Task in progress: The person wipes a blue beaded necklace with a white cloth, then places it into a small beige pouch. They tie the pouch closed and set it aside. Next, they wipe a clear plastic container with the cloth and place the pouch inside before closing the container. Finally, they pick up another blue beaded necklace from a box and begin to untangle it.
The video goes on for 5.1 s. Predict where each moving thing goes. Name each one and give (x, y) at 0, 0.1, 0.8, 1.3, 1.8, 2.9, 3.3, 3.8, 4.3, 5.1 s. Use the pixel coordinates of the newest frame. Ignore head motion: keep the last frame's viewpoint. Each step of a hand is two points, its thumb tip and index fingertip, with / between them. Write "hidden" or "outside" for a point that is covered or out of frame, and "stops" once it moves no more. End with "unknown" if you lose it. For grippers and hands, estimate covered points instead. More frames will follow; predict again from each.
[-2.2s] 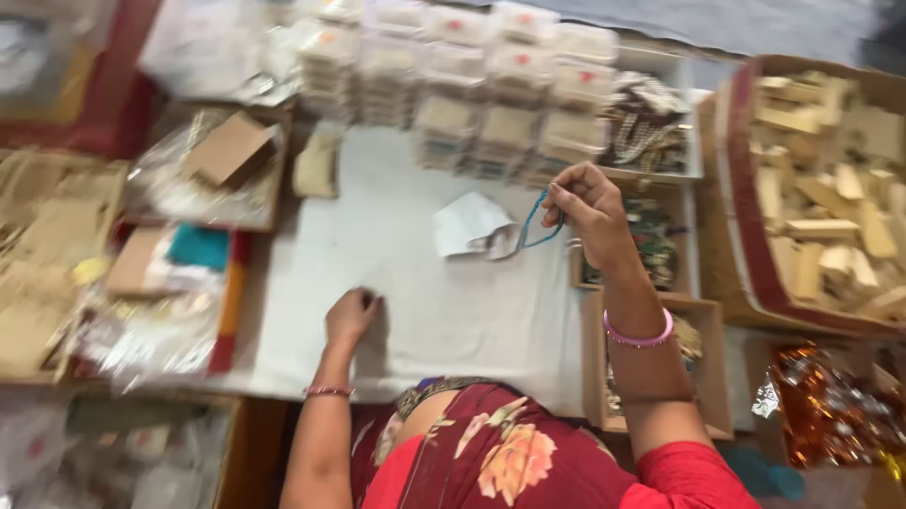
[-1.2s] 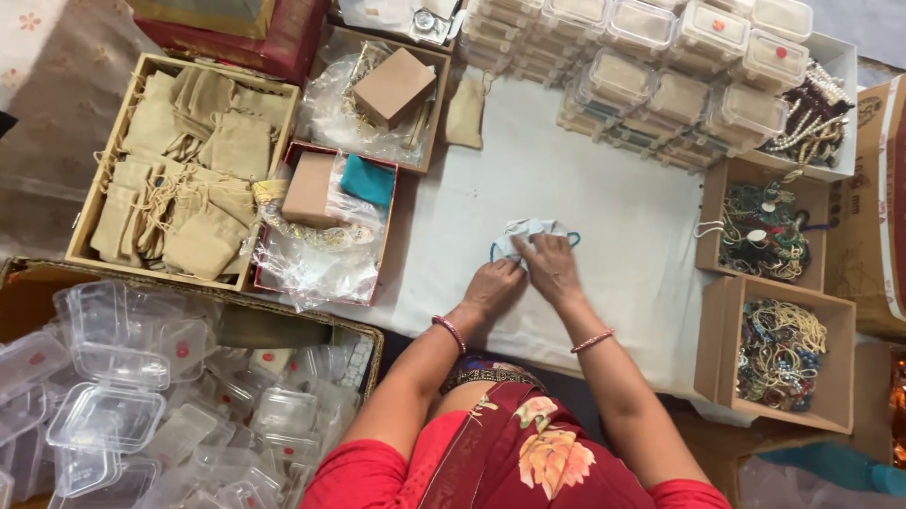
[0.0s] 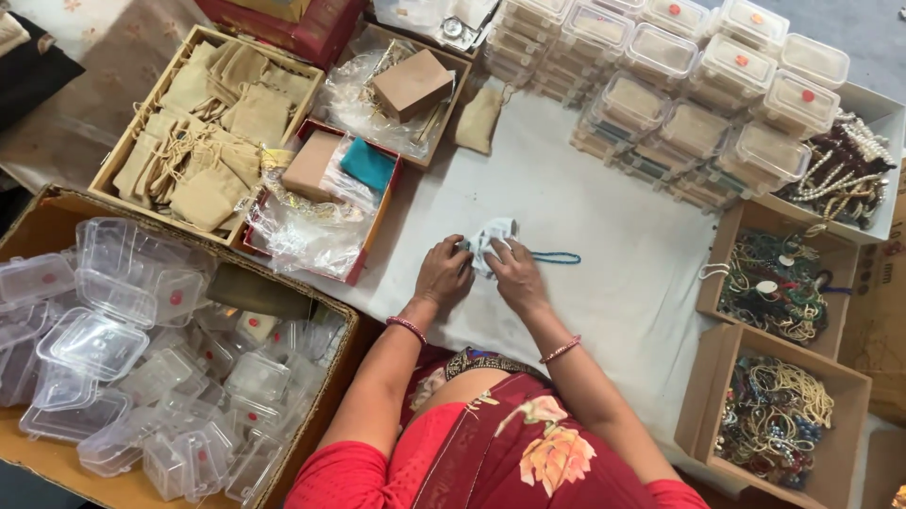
blue beaded necklace: (524, 256) (518, 255) (520, 259) (519, 254) (525, 256) (534, 263) (526, 259) (528, 262) (524, 262) (542, 270)
white wiping cloth: (493, 242) (519, 247) (569, 250) (534, 239) (481, 230) (496, 236) (616, 252) (591, 256) (568, 250) (602, 251)
left hand: (468, 266)/(469, 254) (470, 262)/(466, 258) (472, 248)/(467, 243) (470, 244)/(462, 242) (464, 247)/(458, 239) (476, 250)/(469, 245) (476, 248)/(468, 245) (475, 251)/(469, 247) (475, 252)/(469, 249) (497, 257)/(488, 248)
right hand: (511, 261)/(493, 248) (530, 264)/(513, 254) (553, 270)/(558, 262) (524, 264)/(518, 250) (480, 263)/(474, 249) (496, 262)/(492, 248) (597, 264)/(600, 251) (579, 278)/(582, 255) (562, 278)/(559, 256) (586, 271)/(588, 257)

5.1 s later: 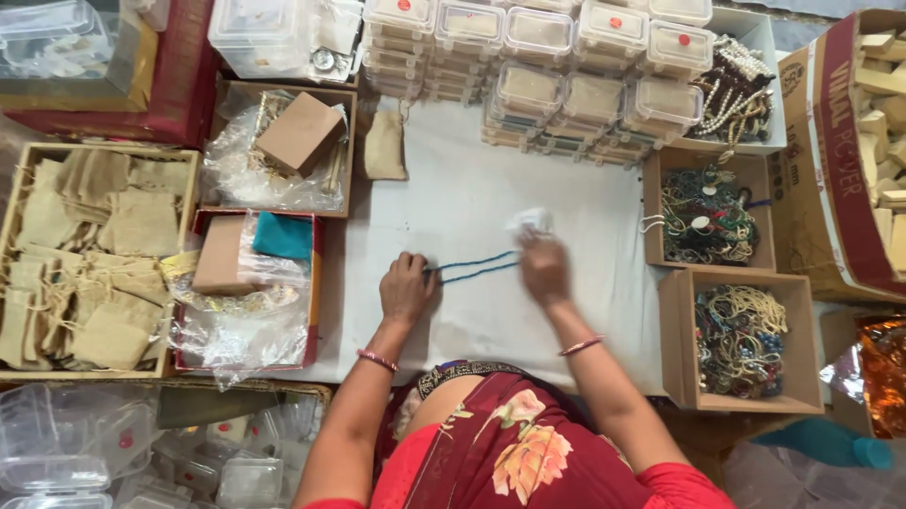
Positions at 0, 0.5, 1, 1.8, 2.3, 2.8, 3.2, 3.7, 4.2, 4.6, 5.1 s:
blue beaded necklace: (481, 264) (476, 262) (477, 259) (467, 258) (455, 254) (480, 246) (482, 252) (469, 256) (482, 270) (471, 288) (500, 300)
white wiping cloth: (529, 226) (517, 222) (541, 226) (442, 245) (466, 233) (505, 226) (466, 225) (531, 209) (545, 228) (585, 250) (585, 250)
left hand: (434, 268)/(422, 262) (434, 263)/(423, 257) (426, 257)/(418, 253) (419, 255)/(411, 253) (469, 270)/(463, 263) (476, 268)/(472, 267) (444, 277)/(438, 269) (427, 271)/(421, 263) (439, 291)/(429, 282) (447, 315)/(438, 299) (262, 363)/(225, 370)
right hand: (523, 249)/(520, 235) (510, 248)/(499, 234) (531, 254)/(524, 237) (450, 273)/(439, 258) (483, 247)/(469, 242) (509, 245)/(497, 236) (476, 248)/(468, 244) (528, 230)/(523, 213) (549, 243)/(536, 215) (391, 224)/(380, 215) (322, 351)/(278, 301)

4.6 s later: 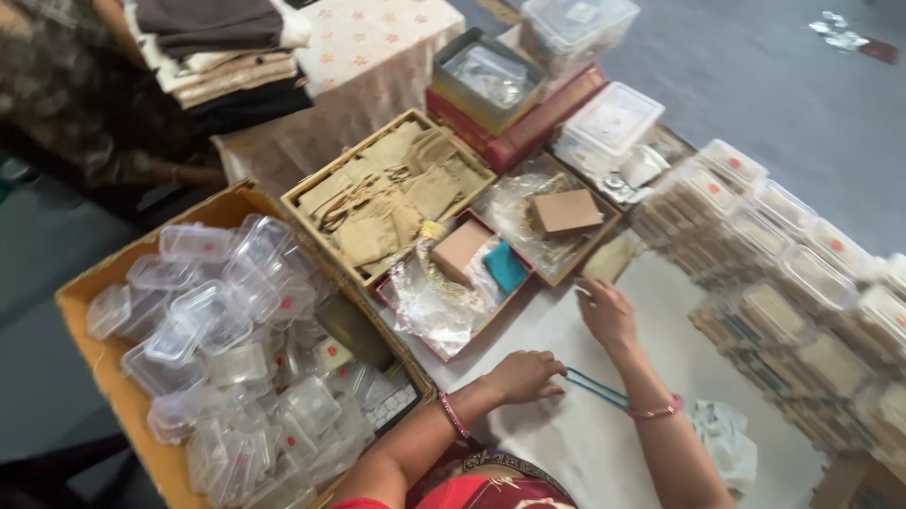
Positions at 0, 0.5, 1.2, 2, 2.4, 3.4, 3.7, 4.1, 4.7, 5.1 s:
blue beaded necklace: (606, 392) (648, 447) stops
small clear plastic bag: hidden hidden hidden hidden hidden hidden (421, 309) (453, 323) (445, 309) (439, 282)
left hand: (561, 395)/(561, 377) (433, 301)/(413, 283) (415, 306)/(413, 301) (406, 302)/(401, 293) (419, 317)/(423, 309) (414, 296)/(402, 285) (415, 295)/(408, 295) (439, 302)/(448, 300) (432, 316)/(433, 314) (435, 289)/(433, 278)
right hand: (580, 294)/(577, 282) (457, 331)/(467, 274) (452, 336)/(435, 320) (425, 360)/(441, 323) (431, 358)/(425, 326) (433, 331)/(433, 320) (435, 338)/(433, 323) (462, 379)/(445, 361) (622, 423)/(620, 411) (652, 429)/(652, 419)

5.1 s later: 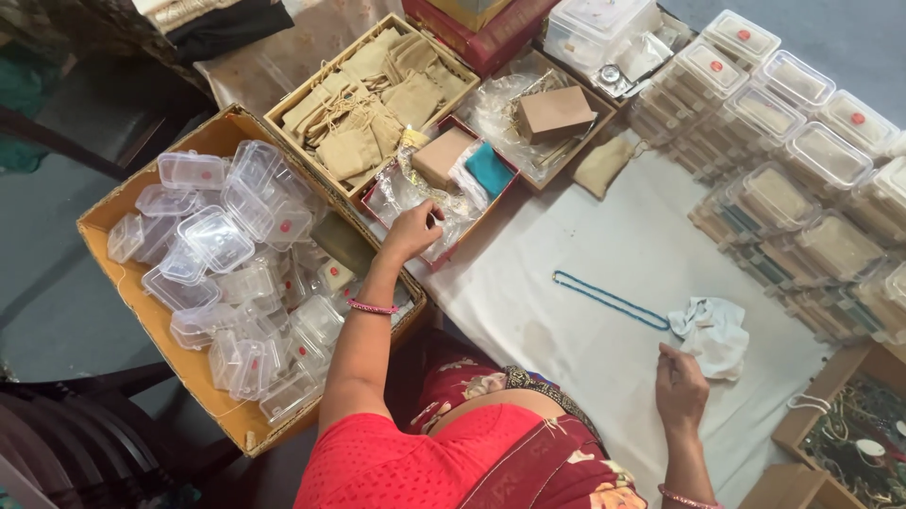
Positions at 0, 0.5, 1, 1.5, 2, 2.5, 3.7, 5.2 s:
blue beaded necklace: (612, 300) (644, 282) (656, 296) (651, 268) (706, 280) (718, 273) (710, 278) (588, 295)
small clear plastic bag: (443, 222) (548, 289) hidden hidden hidden hidden hidden hidden
left hand: (439, 229)/(437, 219) (547, 287)/(545, 284) (593, 290)/(587, 281) (606, 249)/(617, 264) (619, 273)/(635, 280) (620, 283)/(633, 285) (615, 304)/(611, 304) (571, 325)/(579, 311)
right hand: (664, 356)/(664, 346) (606, 306)/(603, 298) (600, 301)/(616, 279) (602, 306)/(606, 310) (625, 300)/(610, 308) (622, 305)/(616, 307) (628, 305)/(636, 299) (615, 316)/(606, 307)

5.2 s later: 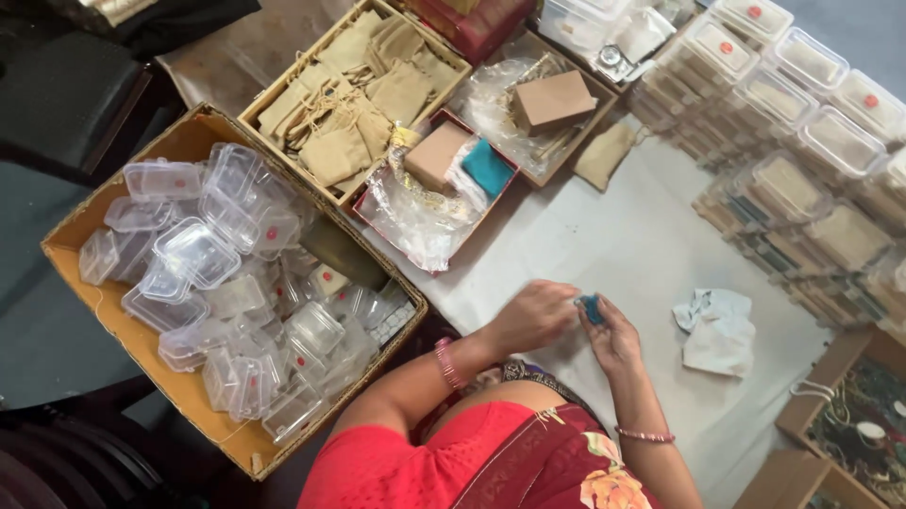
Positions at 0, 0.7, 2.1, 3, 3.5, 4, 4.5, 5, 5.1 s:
blue beaded necklace: (590, 308) (566, 310) (650, 301) (650, 286) (633, 286) (640, 280) (640, 292) (657, 280) (660, 281)
small clear plastic bag: hidden (483, 258) (643, 297) (639, 291) (633, 288) (642, 284) (643, 290) (660, 280) (664, 279)
left hand: (564, 320)/(571, 306) (487, 272)/(491, 253) (620, 306)/(650, 280) (631, 302)/(636, 281) (630, 296)/(634, 279) (645, 308)/(645, 253) (627, 263)/(639, 256) (647, 276)/(641, 278) (649, 275)/(645, 274)
right hand: (604, 303)/(594, 295) (577, 306)/(567, 297) (632, 297)/(634, 291) (631, 290)/(639, 276) (636, 283)/(641, 274) (647, 288)/(649, 282) (658, 296)/(657, 289) (656, 291)/(666, 275) (653, 295)/(665, 281)

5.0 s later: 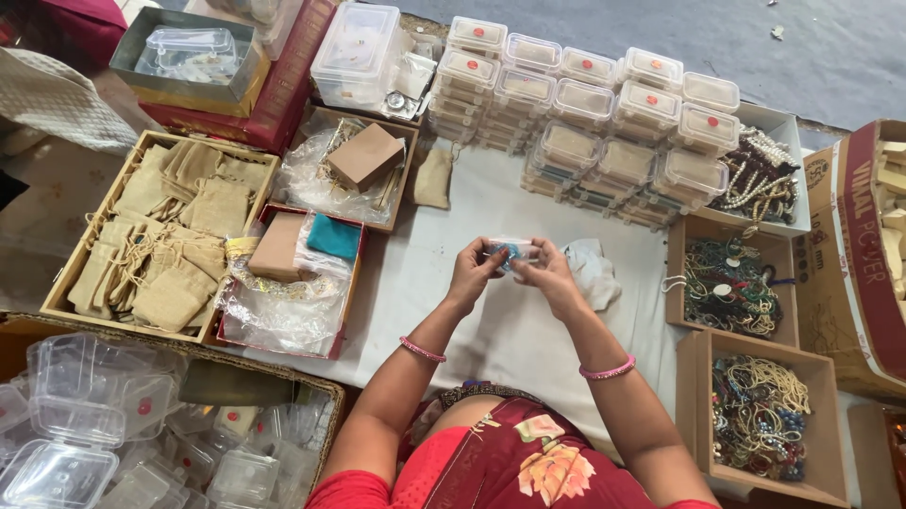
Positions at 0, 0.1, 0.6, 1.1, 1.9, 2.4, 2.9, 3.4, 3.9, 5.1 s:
blue beaded necklace: (508, 254) (510, 254) (518, 255) (504, 273) (485, 295) (499, 296) (499, 296) (499, 296) (499, 296) (479, 286)
small clear plastic bag: (510, 253) (511, 251) (520, 255) (504, 266) (484, 297) (497, 298) (497, 298) (497, 298) (497, 298) (479, 288)
small beige drawstring pouch: (173, 297) (173, 297) (173, 297) (173, 297) (173, 297) (173, 297) (215, 284) (269, 250) (435, 266) (447, 266)
left hand: (505, 251)/(503, 254) (506, 249)/(504, 250) (508, 267)/(511, 242) (500, 248)/(501, 239) (453, 282)/(446, 270) (250, 271)/(245, 273) (204, 292)/(211, 299) (270, 247)/(264, 238) (452, 293)/(451, 263) (461, 286)/(473, 267)
right hand: (519, 259)/(521, 242) (519, 264)/(522, 247) (531, 252)/(533, 249) (520, 258)/(519, 253) (496, 287)/(514, 252) (516, 301)/(525, 270) (523, 303)/(528, 274) (507, 312)/(512, 284) (503, 312)/(508, 293) (474, 287)/(482, 279)

